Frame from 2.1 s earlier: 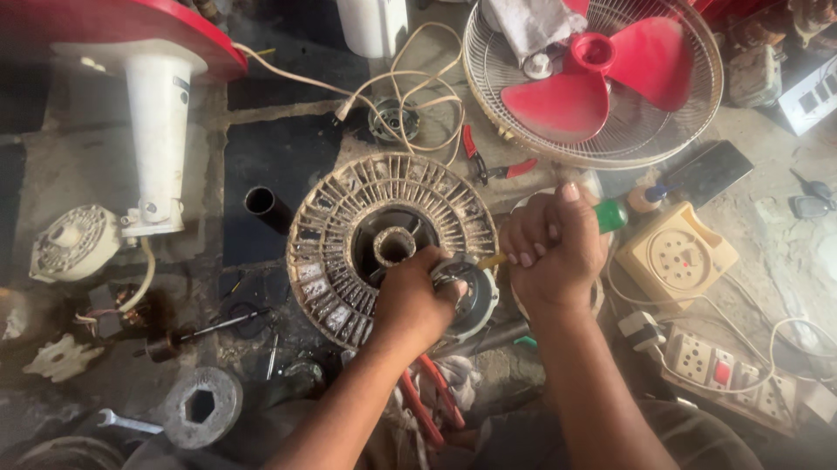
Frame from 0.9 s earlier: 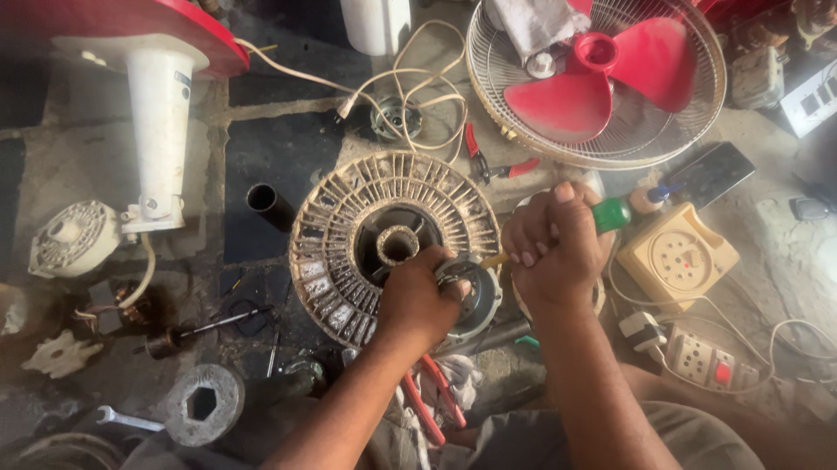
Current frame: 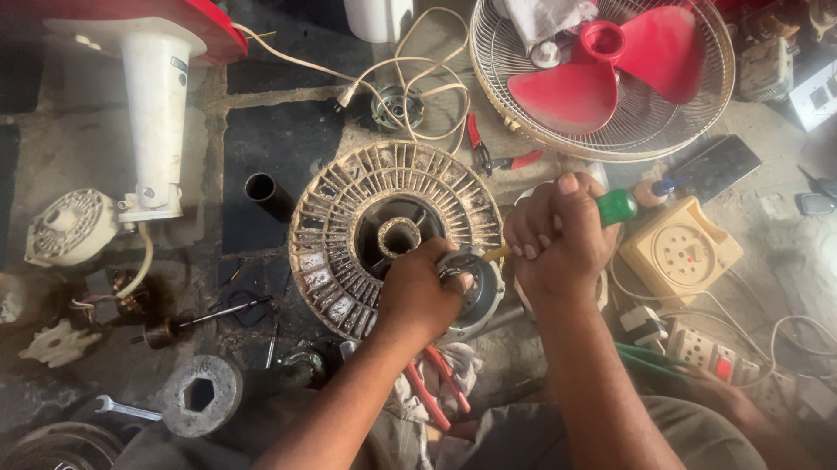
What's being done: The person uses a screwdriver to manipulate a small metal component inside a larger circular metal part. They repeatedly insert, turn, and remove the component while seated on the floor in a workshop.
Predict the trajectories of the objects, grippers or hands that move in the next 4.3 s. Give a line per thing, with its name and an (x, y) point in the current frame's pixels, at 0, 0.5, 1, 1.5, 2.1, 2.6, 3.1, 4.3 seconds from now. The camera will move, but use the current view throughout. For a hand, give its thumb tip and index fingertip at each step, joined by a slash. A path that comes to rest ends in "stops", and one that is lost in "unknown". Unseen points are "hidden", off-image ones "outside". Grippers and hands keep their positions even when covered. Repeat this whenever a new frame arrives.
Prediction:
right hand: (573, 180)/(563, 214) (568, 180)/(563, 214) (564, 184)/(558, 214) (564, 187)/(558, 216) (563, 186)/(556, 221) (562, 188)/(553, 227) (562, 189)/(555, 229) (559, 200)/(554, 229)

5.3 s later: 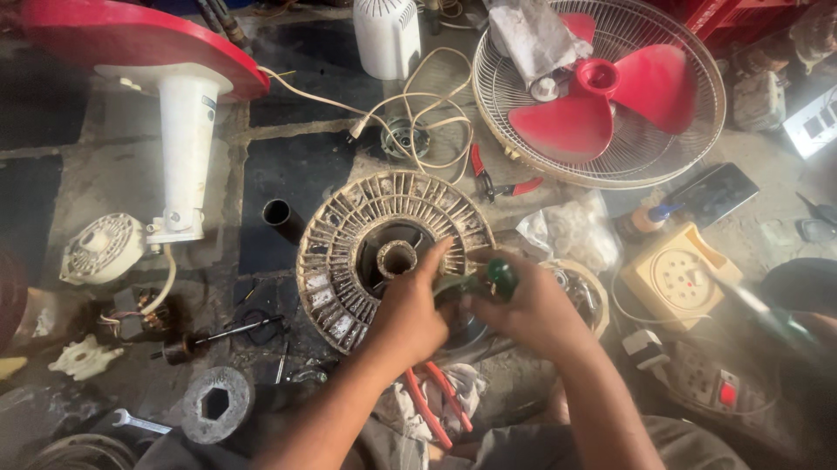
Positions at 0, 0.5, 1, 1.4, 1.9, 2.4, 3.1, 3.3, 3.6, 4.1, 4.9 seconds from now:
green-handled screwdriver: (498, 298) (507, 307) (484, 299) (453, 316) (452, 320) (550, 330) (453, 379) (450, 377) (460, 357) (457, 349) (461, 346)
round metal motor end cover with shaft: (458, 315) (452, 322) (436, 312) (404, 293) (407, 288) (382, 298) (386, 307) (387, 308) (393, 309) (391, 301) (398, 308)
left hand: (460, 307)/(448, 239) (457, 310)/(487, 194) (443, 310)/(476, 198) (356, 286)/(298, 262) (415, 279)/(403, 267) (391, 292)/(375, 277) (388, 303)/(377, 288) (389, 304)/(376, 292) (396, 305)/(387, 297) (394, 299)/(375, 293) (399, 303)/(382, 295)
right hand: (467, 300)/(470, 260) (463, 306)/(466, 279) (454, 301)/(449, 286) (425, 295)/(423, 288) (425, 288)/(420, 276) (543, 309)/(532, 294) (472, 423)/(462, 370) (458, 406)/(448, 358) (460, 389)/(454, 378) (460, 385)/(461, 376) (476, 373)/(443, 333)

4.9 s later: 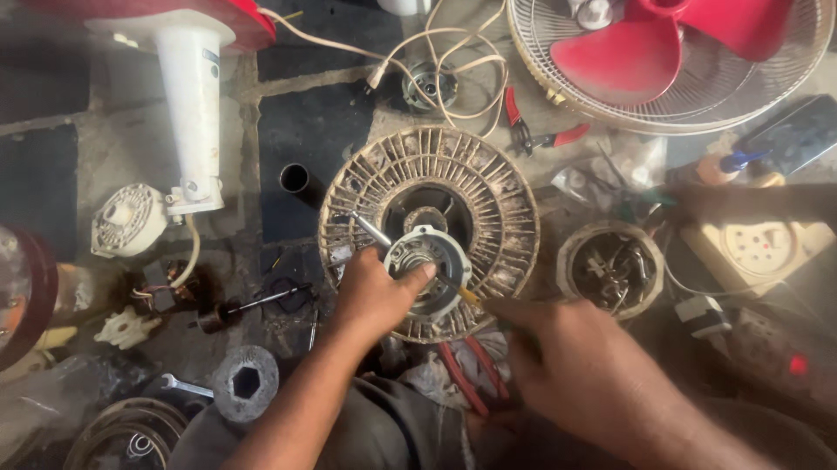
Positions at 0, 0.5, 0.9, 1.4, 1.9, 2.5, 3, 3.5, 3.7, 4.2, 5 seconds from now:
green-handled screwdriver: (500, 316) (512, 299) (514, 290) (535, 278) (621, 239) (506, 203) (498, 224) (507, 208) (504, 192) (487, 190) (481, 184)
round metal motor end cover with shaft: (428, 272) (425, 264) (424, 266) (444, 263) (455, 269) (453, 267) (457, 283) (457, 272) stops
left hand: (429, 267)/(411, 258) (430, 267)/(411, 251) (431, 266)/(418, 252) (447, 263)/(427, 255) (456, 270)/(434, 256) (457, 271)/(435, 242) (460, 283)/(438, 266) (459, 276)/(441, 256) (460, 273)/(426, 241) (463, 274)/(442, 252) (466, 277)/(444, 258)
right hand: (517, 345)/(479, 302) (534, 316)/(504, 289) (526, 306)/(489, 280) (557, 296)/(524, 264) (703, 141)/(659, 167) (572, 121)/(537, 165) (553, 172)/(520, 208) (588, 119)/(543, 167) (606, 82)/(544, 134) (554, 79)/(516, 135) (485, 93)/(485, 135)

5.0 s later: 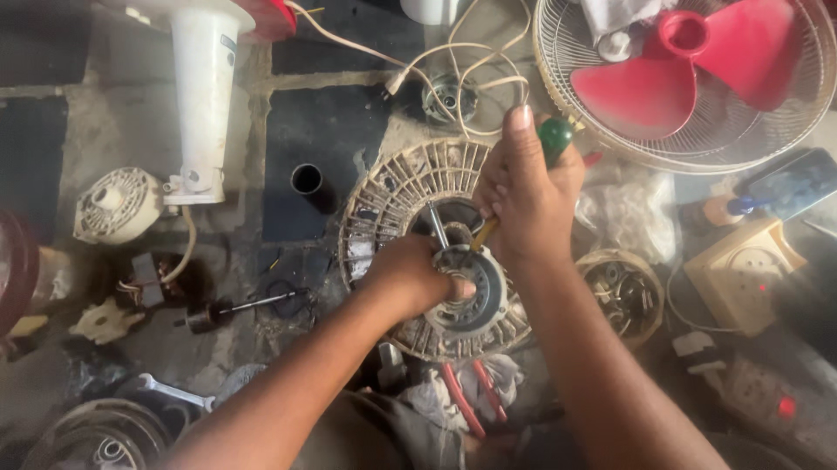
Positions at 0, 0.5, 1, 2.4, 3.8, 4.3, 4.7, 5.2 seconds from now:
right hand: (521, 114)/(514, 155) (515, 123)/(509, 156) (505, 129)/(509, 165) (532, 123)/(535, 156) (510, 123)/(516, 156) (510, 128)/(509, 157) (515, 132)/(508, 162) (503, 137)/(507, 168)

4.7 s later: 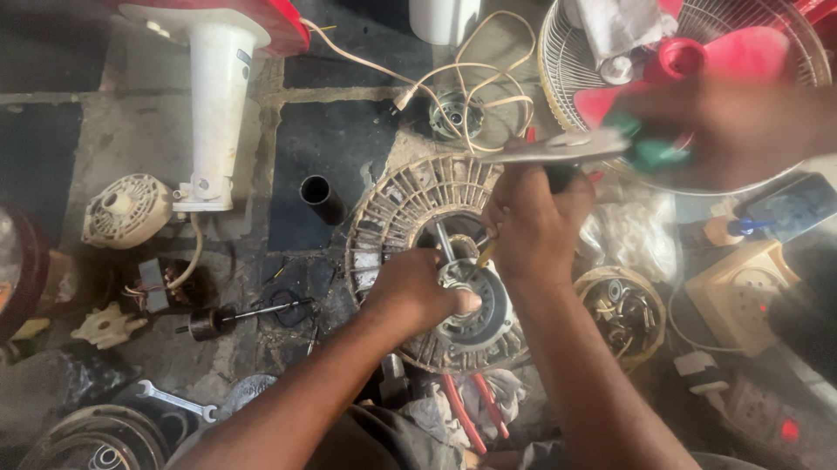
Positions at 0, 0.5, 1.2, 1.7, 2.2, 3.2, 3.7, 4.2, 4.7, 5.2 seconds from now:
green-handled screwdriver: (509, 228) (508, 230) (571, 251) (558, 281) (576, 317) (565, 345) (566, 330) (558, 323) (567, 323) (575, 295)
round metal motor end cover with shaft: (472, 304) (471, 303) (475, 306) (475, 306) (479, 306) (490, 298) (497, 306) (492, 297) (486, 304) (485, 308)
left hand: (473, 305)/(451, 275) (477, 307)/(451, 277) (475, 307)/(450, 266) (477, 311)/(462, 280) (484, 308)/(467, 272) (495, 303)/(478, 261) (500, 307)/(477, 274) (495, 298)/(472, 269) (491, 307)/(468, 270) (488, 315)/(475, 284)
right hand: (521, 150)/(514, 179) (510, 155)/(513, 184) (597, 190)/(601, 231) (592, 252)/(589, 280) (593, 304)/(577, 315) (576, 376)/(550, 315) (584, 355)/(544, 316) (576, 347)/(542, 301) (587, 353)/(558, 312) (588, 317)/(547, 287)

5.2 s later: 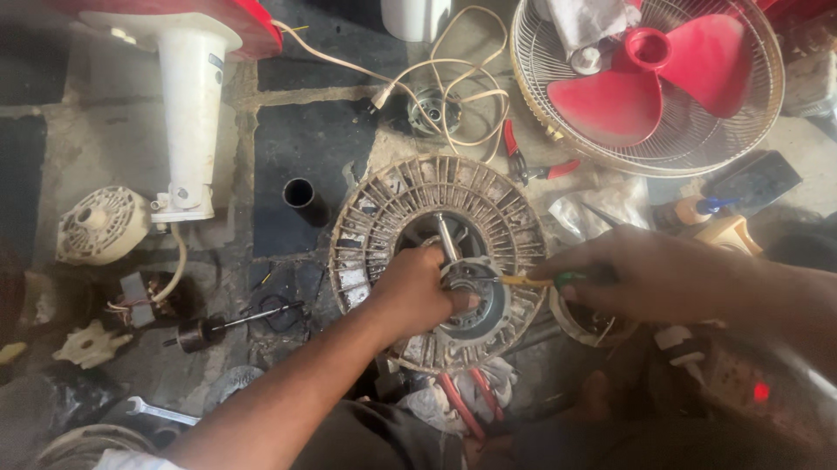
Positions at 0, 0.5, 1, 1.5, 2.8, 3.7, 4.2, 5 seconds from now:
green-handled screwdriver: (557, 281) (542, 300) (540, 314) (550, 305) (554, 311) (545, 344) (544, 324) (550, 311)
round metal motor end cover with shaft: (472, 299) (470, 292) (467, 288) (468, 288) (466, 284) (450, 286) (450, 286) (469, 284)
left hand: (475, 306)/(460, 277) (474, 301)/(449, 266) (470, 293)/(452, 262) (474, 290)/(454, 267) (467, 283)/(453, 262) (454, 284)/(444, 266) (452, 285)/(441, 268) (475, 287)/(456, 261)
right hand: (570, 301)/(530, 275) (582, 344)/(534, 289) (565, 363)/(521, 300) (570, 334)/(540, 295) (568, 336)/(533, 304) (557, 364)/(521, 325) (564, 344)/(532, 316) (565, 348)/(542, 317)

